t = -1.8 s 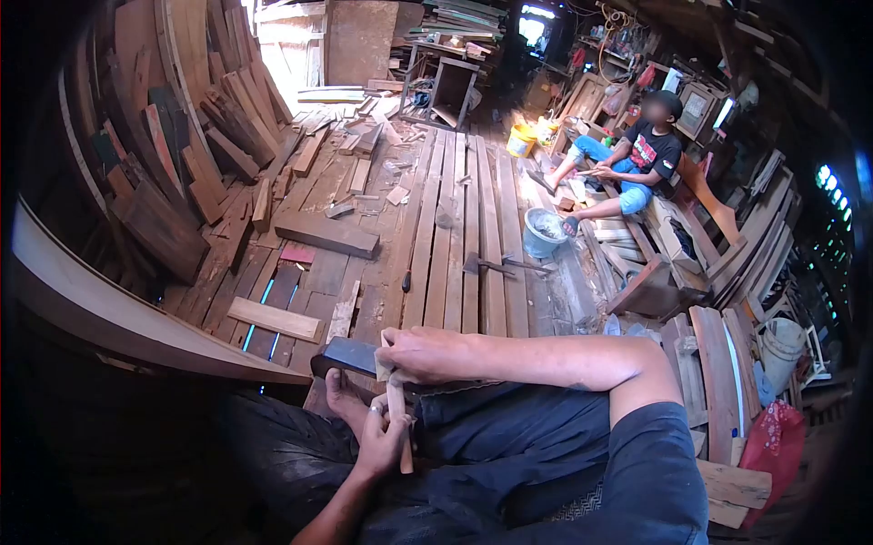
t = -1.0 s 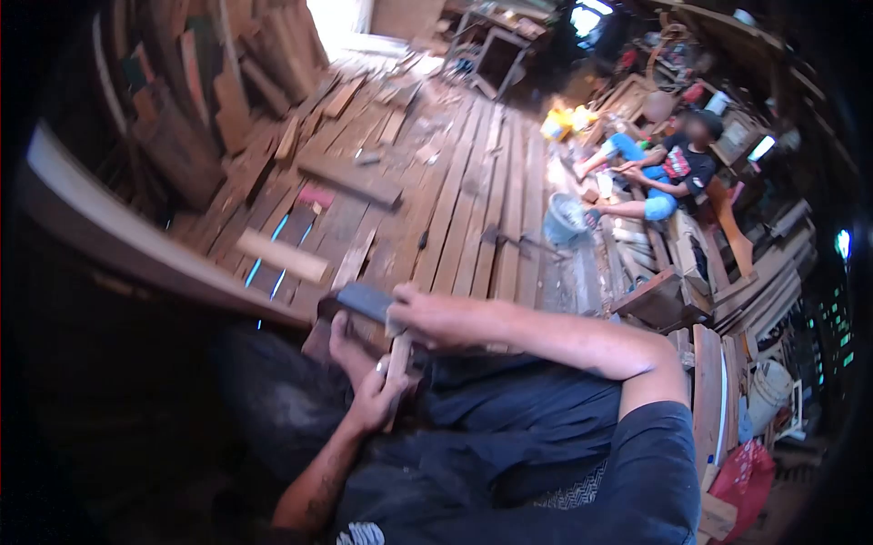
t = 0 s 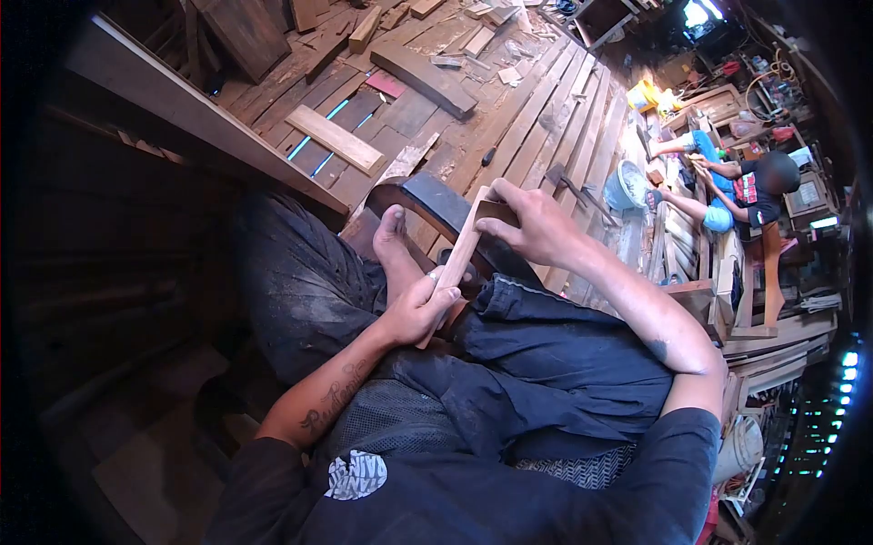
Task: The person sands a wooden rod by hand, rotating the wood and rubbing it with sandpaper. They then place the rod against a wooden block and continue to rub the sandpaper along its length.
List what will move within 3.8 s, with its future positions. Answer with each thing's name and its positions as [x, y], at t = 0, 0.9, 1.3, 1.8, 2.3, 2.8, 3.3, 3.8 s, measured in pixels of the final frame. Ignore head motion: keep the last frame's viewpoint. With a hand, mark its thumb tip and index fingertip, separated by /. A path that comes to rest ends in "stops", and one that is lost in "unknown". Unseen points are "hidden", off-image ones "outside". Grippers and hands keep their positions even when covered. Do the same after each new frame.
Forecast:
folded piece of sandpaper: [495, 210] [504, 190] [498, 206] [502, 202] [506, 195] [507, 190] [509, 188] [506, 196]

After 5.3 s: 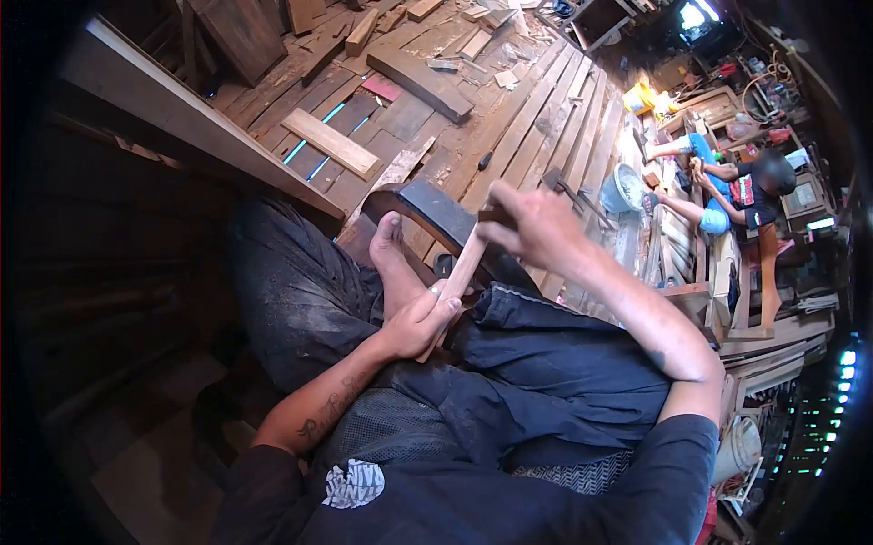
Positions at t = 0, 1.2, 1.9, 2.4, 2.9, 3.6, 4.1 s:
folded piece of sandpaper: [494, 215] [507, 199] [504, 204] [504, 208] [503, 203] stops
right hand: [481, 229]/[499, 209] [487, 212]/[510, 197] [489, 219]/[509, 200] [488, 222]/[508, 205] [485, 215]/[508, 200] [486, 214]/[505, 197] [485, 209]/[510, 193]

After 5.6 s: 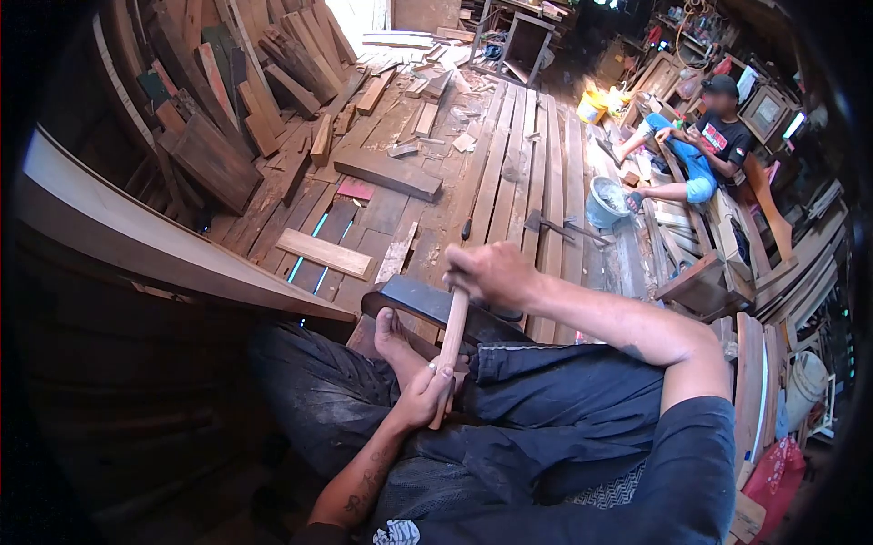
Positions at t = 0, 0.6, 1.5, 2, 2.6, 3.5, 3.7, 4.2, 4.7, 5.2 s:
right hand: [446, 279]/[464, 266] [446, 277]/[466, 266] [447, 288]/[464, 279] [446, 278]/[463, 266] [449, 286]/[465, 271] [453, 275]/[465, 261] [449, 282]/[468, 266] [447, 288]/[465, 273] [456, 271]/[470, 255] [453, 300]/[464, 271]

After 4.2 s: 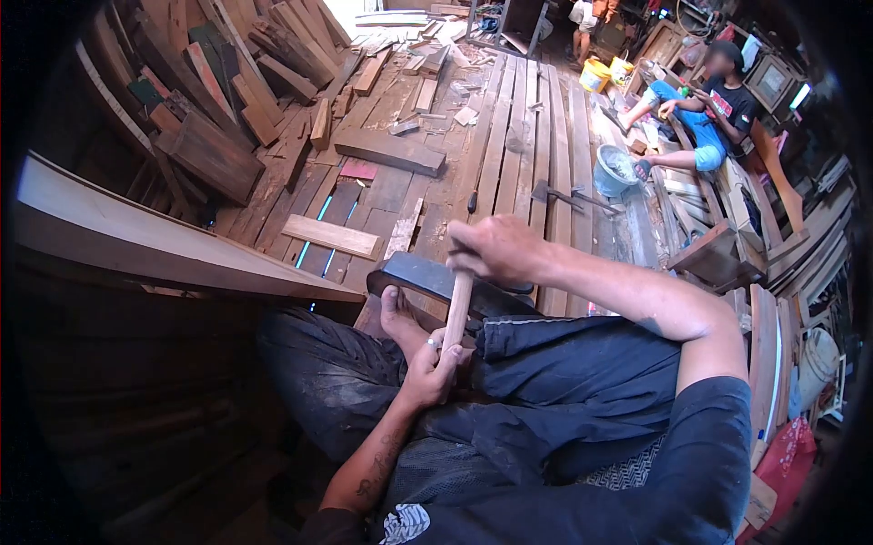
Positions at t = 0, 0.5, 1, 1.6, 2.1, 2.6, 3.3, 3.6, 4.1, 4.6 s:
folded piece of sandpaper: [462, 255] [467, 246] [462, 257] [454, 273] [452, 270] [450, 270] [441, 274] [441, 262] [441, 289] [449, 283]
right hand: [447, 262]/[465, 246] [457, 245]/[470, 226] [454, 274]/[465, 244] [459, 300]/[468, 281] [449, 286]/[468, 271] [458, 286]/[461, 270] [457, 283]/[454, 274] [456, 281]/[454, 273] [456, 297]/[452, 293] [468, 294]/[468, 285]

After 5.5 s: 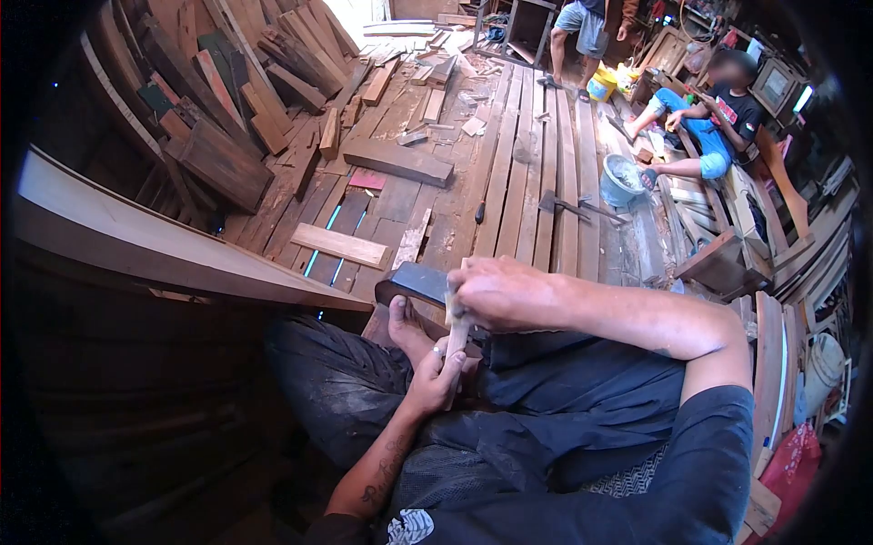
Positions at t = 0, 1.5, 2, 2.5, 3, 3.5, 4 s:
folded piece of sandpaper: [453, 307] [448, 290] [444, 315] [439, 329] [439, 312] [453, 269] [442, 338]
right hand: [474, 310]/[467, 306] [471, 301]/[466, 295] [468, 316]/[464, 311] [467, 327]/[457, 321] [461, 321]/[457, 311] [472, 276]/[469, 265] [467, 331]/[457, 323]

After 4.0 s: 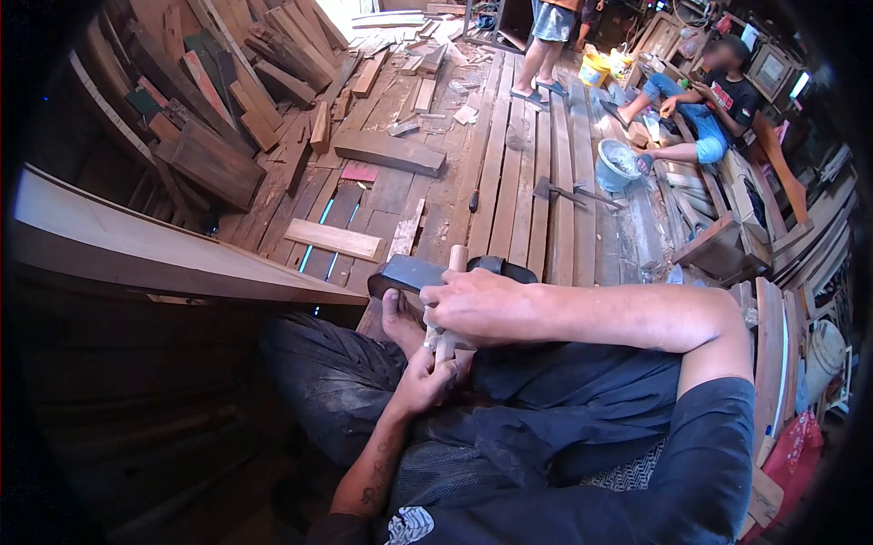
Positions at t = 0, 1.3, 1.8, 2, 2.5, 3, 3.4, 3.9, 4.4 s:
light wooden rod: [447, 341] [445, 335] [444, 334] [444, 322] [443, 324] [444, 330] [444, 318] [444, 318] [444, 326]
folded piece of sandpaper: [434, 332] [432, 320] [434, 322] [432, 293] [434, 301] [433, 309] [438, 259] [436, 258] [431, 301]
left hand: [451, 361]/[450, 324] [453, 357]/[456, 328] [447, 348]/[453, 342] stops
right hand: [459, 325]/[449, 316] [456, 318]/[447, 312] [455, 313]/[448, 307] [454, 292]/[448, 286] [455, 299]/[443, 291] [456, 310]/[445, 305] [456, 264]/[447, 260] [459, 265]/[448, 261] [457, 298]/[444, 297]

